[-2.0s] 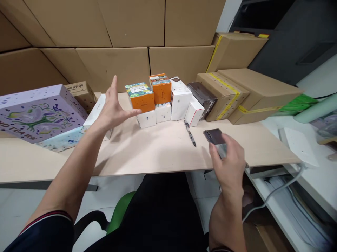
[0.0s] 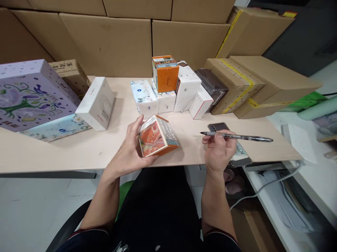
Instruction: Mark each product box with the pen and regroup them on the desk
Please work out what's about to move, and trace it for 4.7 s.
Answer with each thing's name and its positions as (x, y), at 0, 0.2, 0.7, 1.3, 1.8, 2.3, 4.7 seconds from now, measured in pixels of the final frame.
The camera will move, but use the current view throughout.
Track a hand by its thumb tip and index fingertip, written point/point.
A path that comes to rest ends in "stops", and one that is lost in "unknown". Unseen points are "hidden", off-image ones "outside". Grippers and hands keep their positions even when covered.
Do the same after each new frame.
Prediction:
orange product box: (157, 137) (161, 137) (165, 139) (161, 140) (161, 140) (164, 139) (153, 137)
black pen: (236, 137) (236, 136) (216, 126) (188, 121) (186, 121) (220, 120) hidden
smartphone in clear case: (232, 146) (232, 146) (232, 146) (232, 146) (232, 146) (232, 146) (167, 161)
left hand: (158, 155)/(143, 113) (159, 154)/(153, 114) (165, 156)/(154, 129) (166, 157)/(156, 133) (167, 157)/(157, 134) (165, 157)/(156, 134) (159, 155)/(156, 130)
right hand: (218, 133)/(218, 134) (216, 133)/(216, 135) (194, 122)/(191, 120) (166, 124)/(165, 128) (165, 124)/(165, 128) (197, 116)/(193, 120) (183, 143)/(152, 150)

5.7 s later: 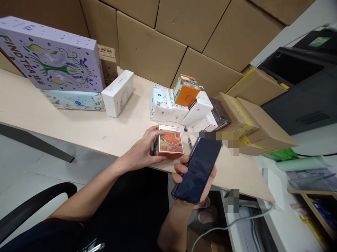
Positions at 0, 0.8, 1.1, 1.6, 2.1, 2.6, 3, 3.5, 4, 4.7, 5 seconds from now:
orange product box: (169, 141) (164, 140) (162, 140) (160, 139) (160, 139) (168, 142) (164, 143) (135, 108) (132, 100) (133, 96) (133, 96)
floral tissue pack: (161, 104) (161, 104) (161, 104) (161, 104) (161, 104) (161, 104) (161, 104) (161, 104) (161, 104) (161, 99) (157, 123)
smartphone in clear case: (197, 170) (180, 163) (178, 161) (175, 160) (176, 160) (193, 166) (228, 176) (211, 162) (213, 163) (218, 172) (218, 172)
left hand: (166, 157)/(166, 134) (162, 156)/(165, 134) (159, 157)/(165, 134) (158, 157)/(165, 134) (162, 156)/(165, 134) (164, 158)/(165, 133) (157, 158)/(161, 133) (136, 120)/(140, 106) (135, 98)/(143, 94) (170, 112)/(167, 104) (152, 132)/(154, 119)
right hand: (212, 160)/(190, 154) (195, 153)/(171, 148) (193, 151)/(166, 148) (192, 152)/(161, 151) (192, 151)/(162, 151) (211, 159)/(189, 150) (229, 171)/(229, 163) (208, 167)/(215, 159) (212, 165)/(218, 157) (180, 158)/(177, 154) (181, 157)/(177, 154)

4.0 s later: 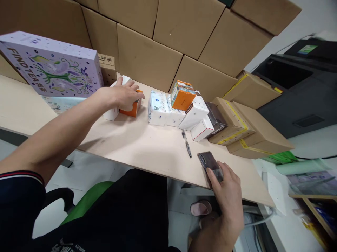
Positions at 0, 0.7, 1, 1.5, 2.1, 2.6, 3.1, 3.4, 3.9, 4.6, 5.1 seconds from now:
floral tissue pack: (159, 109) (159, 104) (154, 128) (158, 141) (166, 134) (166, 134) (164, 141) (164, 140) (161, 135) (152, 130) (161, 131)
black pen: (186, 143) (186, 143) (186, 143) (186, 143) (186, 143) (186, 143) (186, 143) (186, 143) (186, 143) (185, 139) (225, 166)
smartphone in clear case: (211, 167) (216, 176) stops
left hand: (134, 103)/(142, 99) (167, 116)/(165, 108) (150, 136)/(152, 123) (142, 131)/(142, 122) (150, 143)/(151, 121) (144, 135)/(150, 127) (147, 134)/(145, 132) (145, 142)/(143, 133) (144, 149)/(147, 132) (155, 151)/(139, 116) (158, 149)/(151, 122)
right hand: (209, 169)/(216, 161) (178, 161)/(174, 158) (178, 161)/(175, 157) (177, 159)/(178, 149) (175, 151)/(177, 148) (180, 152)/(180, 143) (183, 152)/(180, 147) (178, 155)/(181, 150) (173, 156)/(175, 150) (186, 143)/(186, 147) (212, 153)/(211, 154)

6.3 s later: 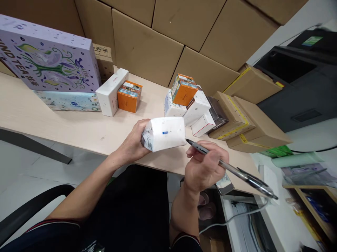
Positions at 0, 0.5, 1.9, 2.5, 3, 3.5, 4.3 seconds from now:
floral tissue pack: (164, 134) (163, 126) (163, 128) (152, 131) (152, 131) (151, 131) (164, 131)
black pen: (232, 169) (185, 143) hidden hidden hidden hidden (186, 144)
smartphone in clear case: (224, 183) (224, 183) (193, 178) (176, 165) (177, 162) (176, 161) (223, 167)
left hand: (157, 144)/(155, 124) (159, 144)/(151, 117) (159, 145)/(154, 117) (157, 139)/(155, 122) unknown
right hand: (213, 149)/(202, 148) (181, 142)/(183, 141) (214, 171)/(174, 168) (197, 153)/(154, 155) (196, 152)/(154, 154) (194, 150)/(157, 153) (224, 165)/(225, 154)

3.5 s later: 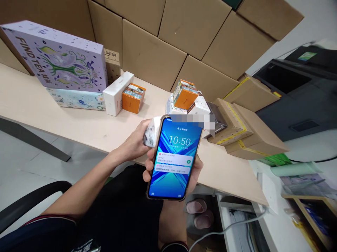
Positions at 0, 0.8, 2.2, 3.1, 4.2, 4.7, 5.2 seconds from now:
orange product box: (185, 94) (185, 94) (185, 94) (180, 102) (156, 136) (160, 138) (164, 141)
floral tissue pack: (153, 131) (165, 132) (144, 73) (137, 79) stops
smartphone in clear case: (175, 158) (220, 170) (215, 166) (215, 171) stops
left hand: (158, 141)/(157, 124) (159, 146)/(157, 121) (170, 88)/(158, 69) (185, 98)/(188, 89) (158, 148)/(164, 119) (153, 152)/(151, 122) (147, 152)/(164, 142)
right hand: (193, 150)/(157, 150) (222, 168)/(223, 158) (209, 171)/(213, 163) (192, 164)/(189, 161) (173, 153)/(172, 142) (171, 154)/(168, 144) (165, 157)/(180, 141)

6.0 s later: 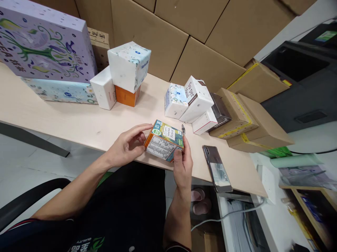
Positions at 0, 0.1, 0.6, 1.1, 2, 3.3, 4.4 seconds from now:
orange product box: (164, 141) (166, 142) (166, 135) (169, 135) (169, 135) (166, 133) (169, 133)
black pen: (183, 130) (183, 130) (183, 130) (184, 131) (216, 134) (201, 138) (185, 133)
left hand: (146, 146)/(154, 126) (147, 149)/(156, 128) (155, 147)/(156, 132) (155, 149)/(164, 139) (160, 150)/(167, 148) (160, 150)/(167, 145) (159, 146)/(166, 141)
right hand: (176, 148)/(182, 135) (182, 147)/(181, 135) (181, 144)/(183, 131) (183, 138)/(186, 134) (215, 139)/(210, 138) (178, 134)/(174, 138) (185, 139)/(186, 140)

